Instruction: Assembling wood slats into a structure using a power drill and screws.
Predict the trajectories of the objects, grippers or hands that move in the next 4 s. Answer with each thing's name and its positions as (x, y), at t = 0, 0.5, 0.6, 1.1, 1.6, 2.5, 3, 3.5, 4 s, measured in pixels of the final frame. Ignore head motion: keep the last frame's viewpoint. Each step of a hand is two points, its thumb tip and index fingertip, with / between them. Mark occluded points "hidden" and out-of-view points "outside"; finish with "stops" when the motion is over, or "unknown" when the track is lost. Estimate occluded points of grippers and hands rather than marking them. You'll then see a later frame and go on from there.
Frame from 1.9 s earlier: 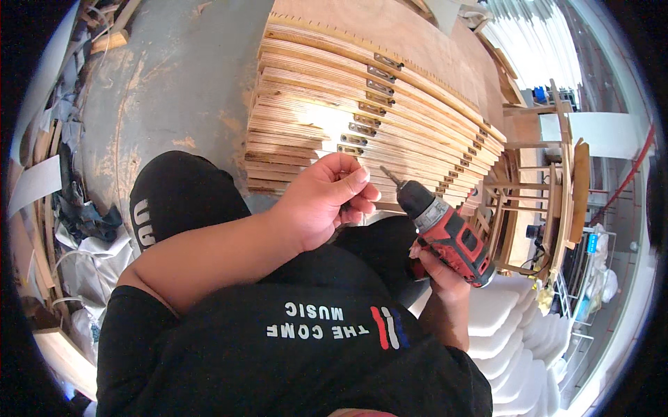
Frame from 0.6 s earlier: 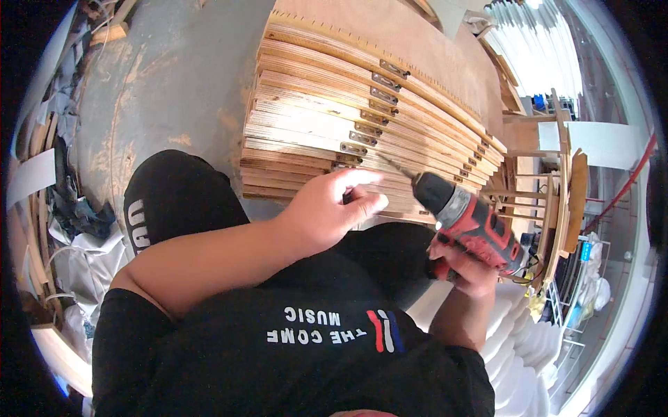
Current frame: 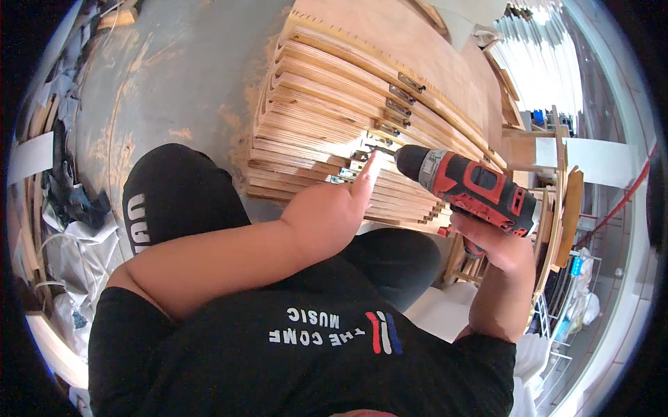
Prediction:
red and black cordless drill: (470, 188) (471, 174) (472, 173) (470, 167) (471, 169) (453, 170) (451, 154) (450, 176) (467, 250)
left hand: (360, 210)/(364, 160) (365, 212)/(359, 171) (363, 214)/(359, 169) (366, 214)/(362, 167) (366, 216)/(363, 162) (353, 205)/(360, 164) (353, 207)/(360, 169) (375, 211)/(380, 211) (361, 179)/(377, 178)
right hand: (457, 221)/(461, 188) (462, 212)/(461, 184) (463, 209)/(462, 181) (464, 205)/(463, 175) (468, 211)/(468, 175) (470, 208)/(472, 149) (461, 194)/(457, 159) (445, 213)/(446, 186) (442, 274)/(448, 254)

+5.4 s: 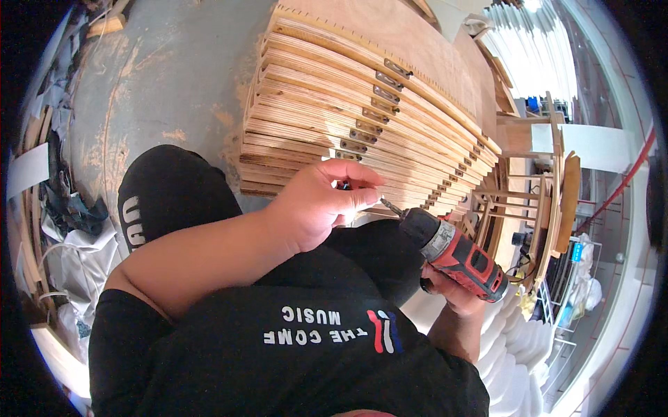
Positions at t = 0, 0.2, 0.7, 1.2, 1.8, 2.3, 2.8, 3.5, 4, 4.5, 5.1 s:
red and black cordless drill: (455, 255) (454, 255) (454, 252) (484, 195) (472, 162) (473, 154) (473, 152) (461, 147) (451, 138) (457, 158) (456, 158)
black screw: (378, 197) (380, 204) (382, 206) (382, 132) (371, 128) (370, 127) (371, 128) (362, 129) hidden hidden hidden
left hand: (374, 194)/(378, 187) (377, 199)/(377, 196) (379, 208)/(378, 202) (371, 186)/(375, 149) (363, 190)/(363, 140) (363, 190)/(364, 141) (364, 192)/(363, 142) (364, 191)/(359, 145) (363, 193)/(358, 153) (369, 204)/(369, 180) (371, 212)/(367, 202)
right hand: (425, 280)/(437, 254) (425, 281)/(435, 254) (427, 278)/(435, 252) (465, 228)/(469, 195) (461, 203)/(459, 167) (463, 189)/(463, 159) (462, 186)/(462, 158) (462, 186)/(460, 159) (458, 179)/(454, 151) (454, 195)/(454, 161) (448, 194)/(446, 159)

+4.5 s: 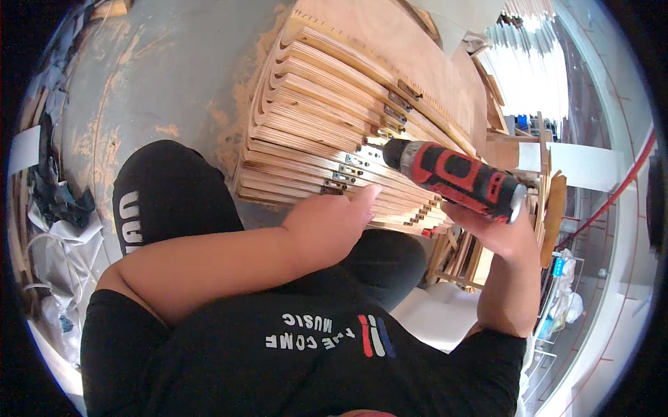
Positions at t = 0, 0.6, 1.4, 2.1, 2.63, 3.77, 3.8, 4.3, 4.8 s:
red and black cordless drill: (455, 178) (454, 179) (449, 167) (395, 239) (373, 255) (409, 226) stops
left hand: (366, 217)/(366, 193) (367, 224)/(363, 214) (368, 227)/(363, 223) (348, 194)/(356, 195) (348, 198)/(342, 205) (331, 189)/(346, 194) (330, 186)/(347, 190) (338, 190)/(362, 182) (349, 208)/(361, 187)
right hand: (450, 213)/(453, 181) (444, 211)/(445, 178) (447, 205)/(444, 175) (378, 253)/(377, 234) (359, 253)/(366, 241) (404, 243)/(387, 228) stops

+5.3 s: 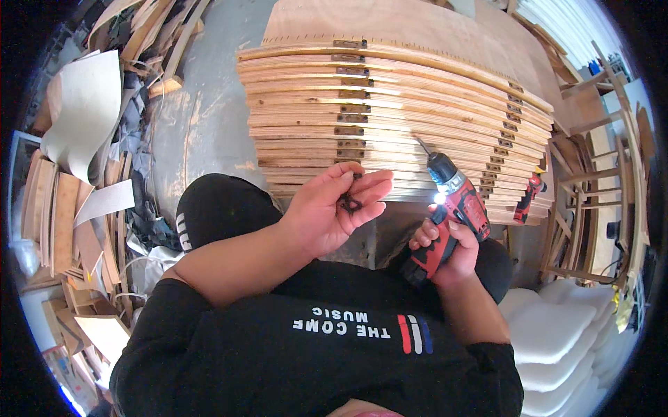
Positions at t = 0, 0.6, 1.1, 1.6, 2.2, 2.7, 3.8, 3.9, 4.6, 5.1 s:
red and black cordless drill: (458, 200) (457, 200) (456, 201) (455, 202) (455, 201) hidden (452, 231) (446, 234) (449, 238) (463, 218)
handful of black screws: (349, 202) (350, 205) (349, 201) (349, 193) (354, 187) (355, 188) (344, 201) (344, 199) (342, 186) (341, 167)
black screw: hidden hidden hidden hidden hidden hidden (360, 173) (364, 183) (371, 193) (356, 162)
left hand: (348, 172)/(362, 169) (350, 172)/(361, 175) (343, 168)/(359, 181) (347, 178)/(372, 160) (355, 209)/(377, 158) (364, 199)/(376, 170) (346, 169)/(354, 174) (351, 171)/(356, 171) (369, 185)/(365, 192) (371, 178)/(371, 164)

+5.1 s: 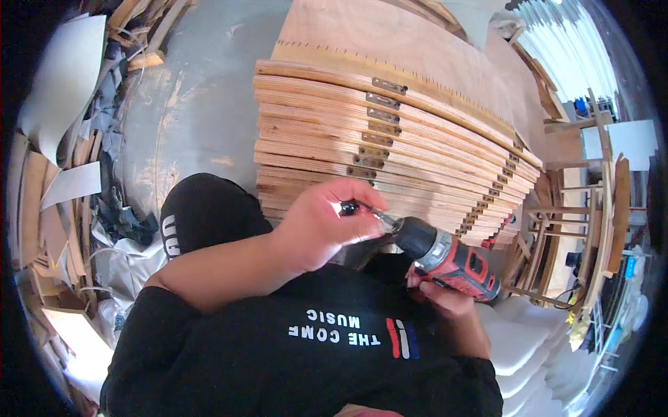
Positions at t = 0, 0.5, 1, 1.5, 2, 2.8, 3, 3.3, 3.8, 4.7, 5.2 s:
red and black cordless drill: (449, 261) (498, 172) (482, 149) (478, 141) (470, 147) (521, 243) (521, 251) (522, 253) (512, 265) (507, 268) (510, 260)
handful of black screws: (349, 208) (364, 203) (378, 198) (383, 203) (389, 207) (378, 207) (380, 210) (375, 213) (371, 209) hidden hidden
black screw: (364, 206) (378, 144) (366, 141) (367, 141) hidden hidden hidden hidden hidden hidden hidden
black screw: hidden hidden hidden hidden hidden hidden hidden (377, 178) (374, 178) (398, 202) (398, 203)
left hand: (378, 225)/(379, 210) (391, 201)/(409, 191) (401, 202)/(414, 191) (401, 207)/(417, 199) (392, 213)/(416, 197) (385, 172)/(423, 175) (386, 183)/(419, 172) (387, 182)/(405, 186) (376, 175)/(415, 169) (384, 204)/(420, 184) (384, 207)/(416, 176)
right hand: (419, 289)/(420, 271) (492, 225)/(489, 172) (490, 203)/(482, 148) (499, 193)/(480, 132) (489, 191)/(476, 125) (495, 287)/(508, 231) (492, 299)/(508, 243) (492, 294)/(506, 249) (483, 292)/(496, 261) (479, 296)/(493, 271) (481, 298)/(495, 255)

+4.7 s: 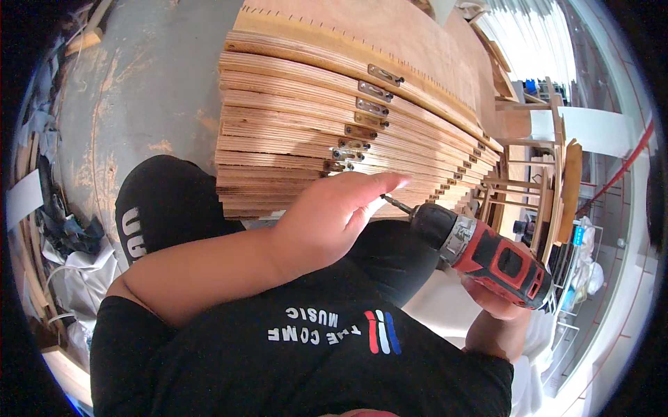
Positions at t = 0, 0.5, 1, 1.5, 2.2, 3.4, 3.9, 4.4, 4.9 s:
red and black cordless drill: (485, 255) (483, 245) (513, 216) (501, 159) (502, 139) (501, 229) (489, 255) (476, 252) (492, 258)
black screw: (382, 196) (382, 196) (402, 155) (371, 118) (375, 122) hidden hidden hidden hidden
left hand: (367, 198)/(406, 177) (365, 200)/(402, 170) (376, 192)/(386, 176) (372, 186)/(374, 160) (379, 191)/(384, 175) (352, 150)/(392, 159) (351, 149)/(403, 152) (341, 142)/(409, 158) (379, 187)/(392, 183)
right hand: (460, 280)/(473, 259) (458, 280)/(469, 240) (496, 256)/(493, 209) (495, 211)/(494, 150) (502, 190)/(497, 136) (476, 272)/(492, 226) (462, 290)/(477, 249) (454, 285)/(466, 249) (462, 284)/(479, 255)

